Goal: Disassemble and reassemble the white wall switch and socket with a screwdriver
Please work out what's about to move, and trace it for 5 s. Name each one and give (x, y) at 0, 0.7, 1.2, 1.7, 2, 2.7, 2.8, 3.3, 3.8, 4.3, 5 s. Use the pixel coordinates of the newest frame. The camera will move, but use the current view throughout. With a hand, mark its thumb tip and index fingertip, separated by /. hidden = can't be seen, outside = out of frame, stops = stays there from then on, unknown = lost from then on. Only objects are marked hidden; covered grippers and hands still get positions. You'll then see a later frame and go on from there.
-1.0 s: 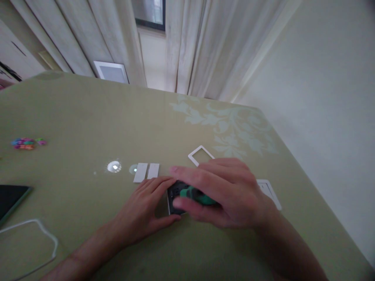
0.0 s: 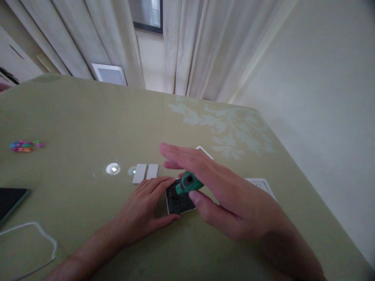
green-handled screwdriver: (186, 184) (176, 187) (173, 230) (170, 235) (178, 228) (212, 159) (203, 157) (198, 162) (197, 162) (196, 164) (195, 165)
white wall switch body: (181, 197) (182, 215) outside outside outside outside stops
white switch rocker: (139, 173) (139, 173) (139, 173) (139, 173) (139, 173) (139, 173) (140, 174) (173, 223) (168, 226) (175, 222) (176, 227)
left hand: (175, 212)/(177, 182) (176, 211)/(176, 183) (175, 241)/(182, 204) (176, 244)/(178, 207) (175, 229)/(175, 195) (149, 181)/(146, 157) (144, 183)/(140, 165) (174, 226)/(172, 209) (168, 229)/(171, 210) (173, 229)/(174, 206) (175, 228)/(178, 214)
right hand: (184, 198)/(161, 157) (161, 203)/(163, 174) (175, 220)/(144, 181) (150, 235)/(157, 207) (158, 227)/(174, 209) (224, 156)/(221, 154) (209, 158)/(207, 155) (198, 164)/(195, 160) stops

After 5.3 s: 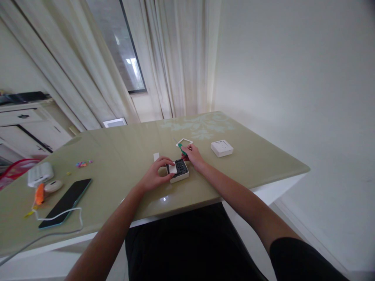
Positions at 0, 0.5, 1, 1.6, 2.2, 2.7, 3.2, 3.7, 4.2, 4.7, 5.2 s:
white switch rocker: (156, 156) (156, 156) (156, 156) (156, 156) (156, 156) (156, 156) (156, 156) (156, 156) (156, 156) (155, 158) (177, 168)
left hand: (174, 173)/(175, 166) (174, 174)/(175, 165) (173, 172)/(173, 165) (173, 171)/(173, 166) (173, 170)/(172, 166) (174, 172)/(174, 169) (172, 168)/(174, 167) (174, 169)/(175, 170) (171, 164)/(172, 162) (164, 158)/(160, 154) (184, 173)/(179, 166)

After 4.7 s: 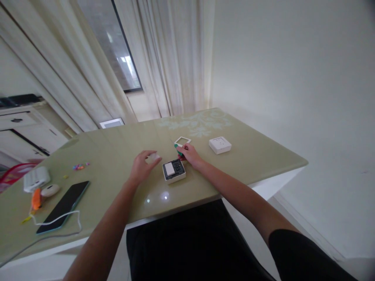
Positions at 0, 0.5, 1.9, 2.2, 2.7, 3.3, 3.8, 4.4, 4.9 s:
green-handled screwdriver: (177, 147) (176, 147) (176, 147) (175, 147) (175, 147) (176, 147) (176, 148) (189, 140) (181, 145)
white switch rocker: (153, 157) (175, 166) stops
left hand: (161, 157)/(158, 153) (182, 171)/(177, 164) (178, 169)/(178, 167) (179, 169)/(179, 172) (180, 169)/(178, 171) (180, 168)/(177, 170) (179, 169)/(178, 167) (176, 169)/(177, 164) (175, 166)/(175, 161)
right hand: (176, 146)/(176, 147) (175, 147)/(176, 147) (176, 147)/(176, 147) (176, 147)/(176, 147) (176, 146)/(176, 147) (175, 147)/(176, 147) (175, 147)/(176, 148) (180, 141)/(182, 139) (179, 147)/(180, 144)

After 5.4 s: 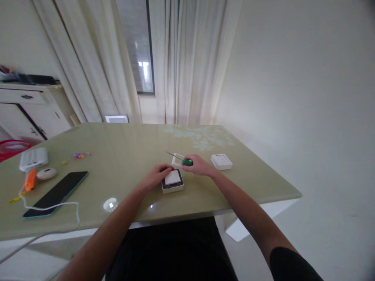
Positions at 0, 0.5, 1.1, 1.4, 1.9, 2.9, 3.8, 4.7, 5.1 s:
green-handled screwdriver: (185, 161) (175, 176) (225, 149) (229, 156) (227, 158) (170, 152) hidden (173, 155) (173, 155)
white wall switch body: (172, 181) (171, 181) (174, 179) (187, 173) (205, 165) stops
white switch rocker: (169, 178) (171, 178) (174, 179) (187, 173) (205, 165) stops
white switch rocker: (175, 176) (175, 175) (174, 173) (186, 168) (203, 161) stops
white square cover frame: (179, 161) (170, 177) (175, 176) (187, 171) (204, 163) stops
left hand: (174, 167)/(173, 170) (165, 174)/(168, 170) (173, 187)/(176, 171) (187, 181)/(188, 167) (202, 171)/(200, 158) (174, 151)/(172, 149) unknown
right hand: (179, 168)/(181, 165) (176, 185)/(172, 182) (216, 151)/(218, 149) (223, 156)/(225, 155) (221, 159)/(223, 158) (164, 153)/(167, 149) unknown

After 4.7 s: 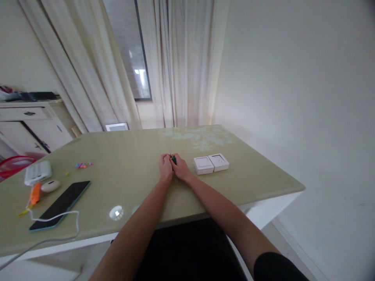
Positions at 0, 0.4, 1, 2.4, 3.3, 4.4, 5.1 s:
green-handled screwdriver: (173, 158) (173, 158) (174, 158) (190, 140) (225, 153) (222, 161) (187, 153)
white wall switch body: (203, 165) (203, 165) (203, 165) (203, 165) (202, 168) (199, 172) (199, 173)
white switch rocker: (203, 164) (203, 164) (203, 164) hidden (201, 169) (200, 171) (199, 171)
white switch rocker: (202, 161) (202, 161) (202, 161) hidden (199, 165) stops
white square cover frame: (203, 162) (203, 162) (203, 162) hidden (201, 166) (143, 164) (143, 163)
white wall socket body: (219, 162) (219, 162) (219, 162) (219, 162) (218, 163) (213, 169) (213, 169)
white square cover frame: (219, 160) (219, 160) (219, 160) (219, 160) (217, 161) (215, 163) (184, 156)
left hand: (170, 152)/(168, 151) (170, 152)/(169, 151) (170, 152)/(169, 151) (180, 156)/(179, 155) (200, 173)/(198, 161) (143, 168)/(143, 160) (201, 176)/(200, 166)
right hand: (166, 160)/(168, 157) (166, 161)/(168, 157) (166, 161)/(168, 158) (190, 139)/(188, 138) (218, 151)/(219, 150) (218, 175)/(216, 159) (182, 154)/(182, 151)

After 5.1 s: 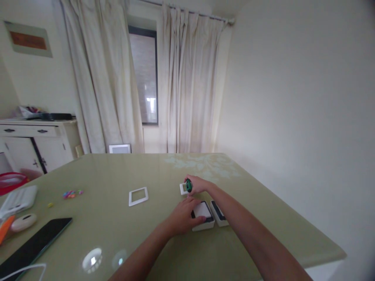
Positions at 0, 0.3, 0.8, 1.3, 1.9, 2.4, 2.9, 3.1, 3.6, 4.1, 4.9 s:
green-handled screwdriver: (189, 185) (188, 185) (212, 191) (216, 202) (187, 192) (184, 205) (180, 209) (183, 207) (181, 209) (180, 197) (192, 198)
white wall switch body: (202, 215) (179, 219) (172, 220) (172, 220) (171, 225) (162, 230) (161, 222) (163, 216) (170, 216) (161, 211) (163, 218)
white switch rocker: (203, 212) (175, 214) (168, 216) (168, 216) (167, 219) (157, 228) (156, 221) (158, 216) (166, 218) (158, 212) (159, 219)
white switch rocker: (202, 207) (183, 214) (176, 215) (176, 215) (175, 216) (167, 222) (164, 214) (165, 208) (170, 211) (163, 206) (165, 212)
white wall socket body: (219, 214) (219, 214) (219, 214) (212, 208) (206, 198) stops
left hand: (205, 221)/(204, 205) (179, 224)/(183, 206) (147, 201)/(149, 195) (148, 194)/(144, 194) (176, 220)/(178, 211) (163, 234)/(166, 211) (163, 231)/(166, 205) (168, 224)/(170, 203) (172, 222)/(173, 202) (167, 212)/(169, 199) (170, 220)/(172, 203)
right hand: (184, 187)/(184, 182) (182, 187)/(183, 183) (210, 207)/(205, 189) (215, 223)/(209, 200) (179, 203)/(179, 188) (175, 223)/(176, 202) (176, 230)/(173, 210) (178, 233)/(174, 204) (177, 224)/(173, 201) (175, 206)/(176, 190) (196, 194)/(190, 200)

